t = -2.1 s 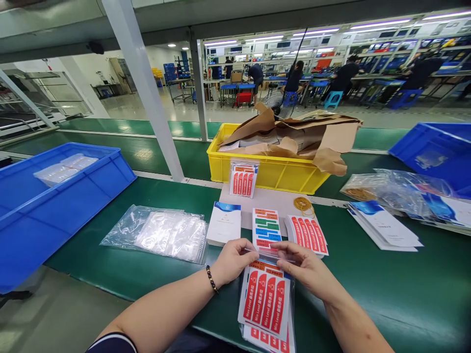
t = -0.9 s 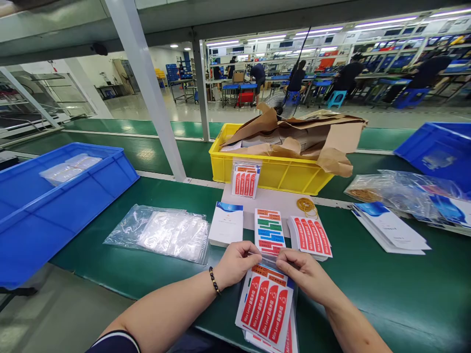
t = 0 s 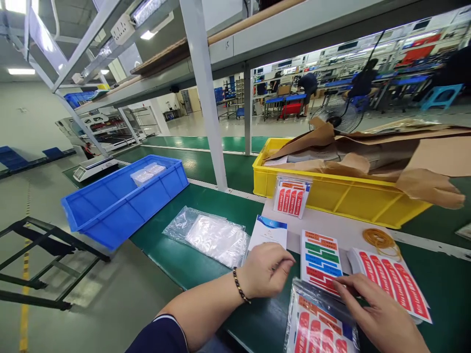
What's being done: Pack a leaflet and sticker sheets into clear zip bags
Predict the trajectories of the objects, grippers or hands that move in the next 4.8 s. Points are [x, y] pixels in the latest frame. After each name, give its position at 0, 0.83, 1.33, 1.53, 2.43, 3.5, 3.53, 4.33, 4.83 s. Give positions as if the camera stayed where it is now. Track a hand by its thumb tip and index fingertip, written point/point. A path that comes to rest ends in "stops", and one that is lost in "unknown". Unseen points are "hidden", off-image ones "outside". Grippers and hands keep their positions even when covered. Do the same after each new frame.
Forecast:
clear zip bag: hidden [270, 267] [301, 292] [301, 289] [319, 339] [324, 347] [323, 348] [308, 344] outside
white and blue leaflet: [268, 235] [268, 235] [268, 235] [268, 235] [268, 235] [268, 235] [268, 235] [275, 237] [322, 311]
left hand: [289, 263]/[293, 265] [259, 257]/[259, 261] [315, 273]/[318, 285] [310, 275]/[318, 283] [313, 293]/[308, 308] [306, 302]/[306, 304] [308, 306]/[308, 309] [306, 298]/[330, 335] [315, 310]/[332, 302]
right hand: [335, 287]/[335, 283] [325, 297]/[313, 288] unknown

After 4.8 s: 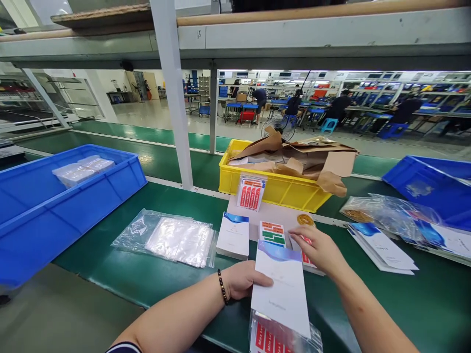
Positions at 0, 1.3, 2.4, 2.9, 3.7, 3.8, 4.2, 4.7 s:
clear zip bag: [283, 338] [283, 338] [283, 338] [283, 338] [283, 338] [283, 338] [280, 316] [280, 317]
white and blue leaflet: [280, 286] [264, 251] [269, 253] [262, 249] hidden hidden hidden hidden
multicolour sticker sheet: [272, 234] [274, 286] [276, 290] [273, 284] [270, 243] [269, 242] hidden hidden
red sticker sheet: [308, 250] [315, 247] [310, 249] [312, 252] [269, 268] [272, 273] [288, 258] [299, 241]
left hand: [275, 286]/[285, 276] [273, 268]/[278, 269] [277, 272]/[282, 273] [268, 260]/[277, 267] [270, 261]/[275, 258] [271, 262]/[276, 261] [278, 277]/[279, 279] [273, 281]/[275, 287]
right hand: [293, 238]/[286, 237] [305, 251]/[304, 255] [308, 260]/[314, 258] [322, 256]/[313, 249] [275, 287]/[270, 274] [289, 275]/[285, 258] [302, 252]/[297, 250] [311, 244]/[308, 244]

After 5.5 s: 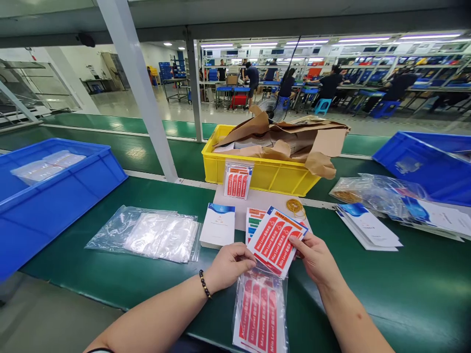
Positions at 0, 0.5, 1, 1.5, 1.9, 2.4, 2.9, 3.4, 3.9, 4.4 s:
clear zip bag: [261, 308] [259, 302] [255, 297] [260, 301] [259, 307] [265, 301] stops
red sticker sheet: [276, 241] [263, 255] [255, 302] [260, 306] [260, 310] [273, 313] stops
clear zip bag: hidden hidden hidden hidden hidden hidden hidden hidden [168, 238] [185, 241]
left hand: [256, 263]/[258, 265] [253, 258]/[255, 259] [253, 254]/[252, 246] [252, 258]/[252, 261] [256, 264]/[257, 264] [285, 350]/[298, 301] [291, 350]/[303, 310] outside/[299, 300] [184, 236]/[180, 240] [186, 236]/[182, 245]
right hand: [290, 237]/[287, 235] [276, 245]/[275, 222] [268, 265]/[259, 262] [263, 259]/[266, 266] [258, 262]/[261, 270] [277, 241]/[276, 244] [280, 244]/[277, 249] [281, 248]/[276, 253] [276, 247]/[274, 247] [267, 258]/[264, 257]

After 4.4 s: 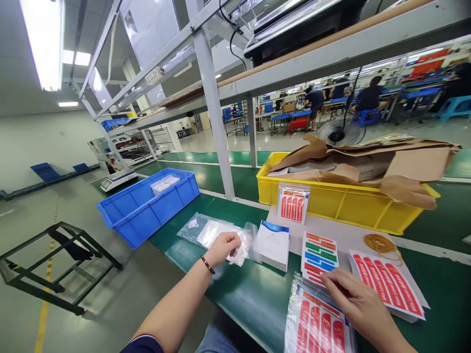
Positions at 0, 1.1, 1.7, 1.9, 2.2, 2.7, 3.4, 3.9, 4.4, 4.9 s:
clear zip bag: [241, 244] [312, 301] [310, 306] [311, 309] [319, 309] [316, 318] [316, 318] [316, 316] [309, 303] [324, 321]
left hand: [243, 241]/[239, 248] [317, 283]/[316, 295] [318, 288]/[316, 297] [314, 289]/[308, 296] [314, 280]/[311, 293] [328, 305]/[321, 312] [325, 306]/[308, 308] [321, 291]/[307, 299] [311, 273]/[299, 283] [315, 301]/[324, 296]
right hand: [325, 283]/[322, 284] [317, 289]/[312, 292] [321, 289]/[328, 303] [319, 288]/[326, 302] [321, 284]/[324, 296] [315, 303]/[340, 317] [312, 288]/[328, 313] [316, 284]/[332, 312] [310, 301]/[308, 286] [329, 297]/[333, 312]

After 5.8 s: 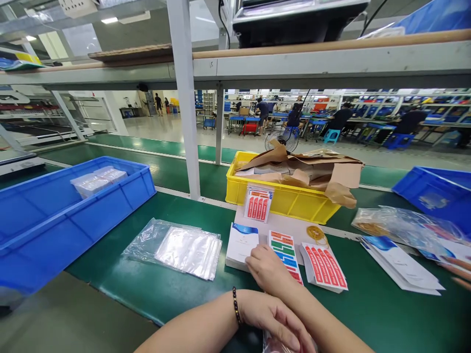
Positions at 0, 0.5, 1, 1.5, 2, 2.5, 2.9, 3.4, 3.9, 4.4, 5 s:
clear zip bag: [283, 343] [278, 348] [295, 350] [295, 350] [295, 350] [295, 350] [295, 350] [295, 350] [295, 350] [296, 340] [300, 343]
white and blue leaflet: [242, 243] [245, 246] [301, 300] [305, 316] [285, 311] [337, 344] [327, 310] hidden hidden hidden hidden
multicolour sticker sheet: [284, 255] [284, 255] [284, 255] [284, 253] [314, 281] [294, 328] [294, 321] [288, 307] [287, 321] hidden hidden
red sticker sheet: [325, 266] [325, 266] [325, 266] [325, 266] [325, 266] [327, 266] [325, 267] [295, 274] [292, 287] [318, 257] [312, 257]
left hand: [294, 348]/outside [300, 347]/outside [294, 301]/[310, 293] [296, 306]/[312, 313] [282, 272]/[299, 289] [293, 309]/[310, 320] [295, 299]/[305, 304] [277, 265]/[295, 278] [288, 280]/[293, 277] [294, 303]/[293, 306] [297, 306]/[300, 316]
right hand: [252, 260]/[249, 263] [255, 266]/[251, 265] [328, 296]/[311, 290] [292, 246]/[293, 242] [327, 253]/[323, 261] [329, 268]/[328, 269] [332, 289]/[324, 273] [316, 290]/[302, 278] [302, 306]/[295, 287] [326, 263]/[321, 258] [323, 261]/[319, 256]

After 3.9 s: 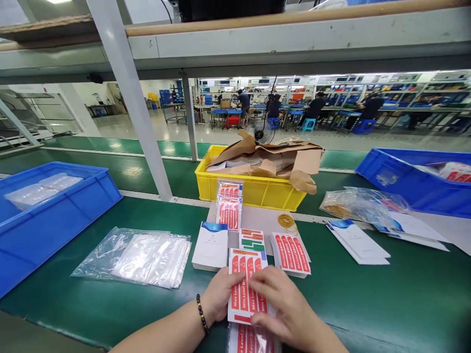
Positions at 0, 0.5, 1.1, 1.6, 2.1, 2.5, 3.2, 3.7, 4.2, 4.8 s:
clear zip bag: [254, 339] [253, 335] [253, 339] [244, 335] [242, 330] [246, 320] [242, 331] [251, 344] stops
red sticker sheet: [247, 282] [274, 247] [268, 247] [257, 268] [240, 333] [244, 325] [240, 332] outside stops
left hand: [247, 274]/[254, 269] [253, 297]/[253, 298] [254, 300]/[258, 308] [249, 286]/[250, 287] [248, 278]/[248, 277] [246, 274]/[244, 276] [249, 282]/[249, 279] outside/[288, 322] outside/[275, 322] [162, 260]/[162, 264]
right hand: [257, 300]/[253, 280] [283, 250]/[281, 246] [282, 249]/[280, 243] [270, 261]/[267, 246] [259, 290]/[256, 296] [260, 281]/[252, 269] [252, 280]/[255, 289] [266, 262]/[263, 261] [270, 259]/[269, 258] [266, 262]/[267, 257]

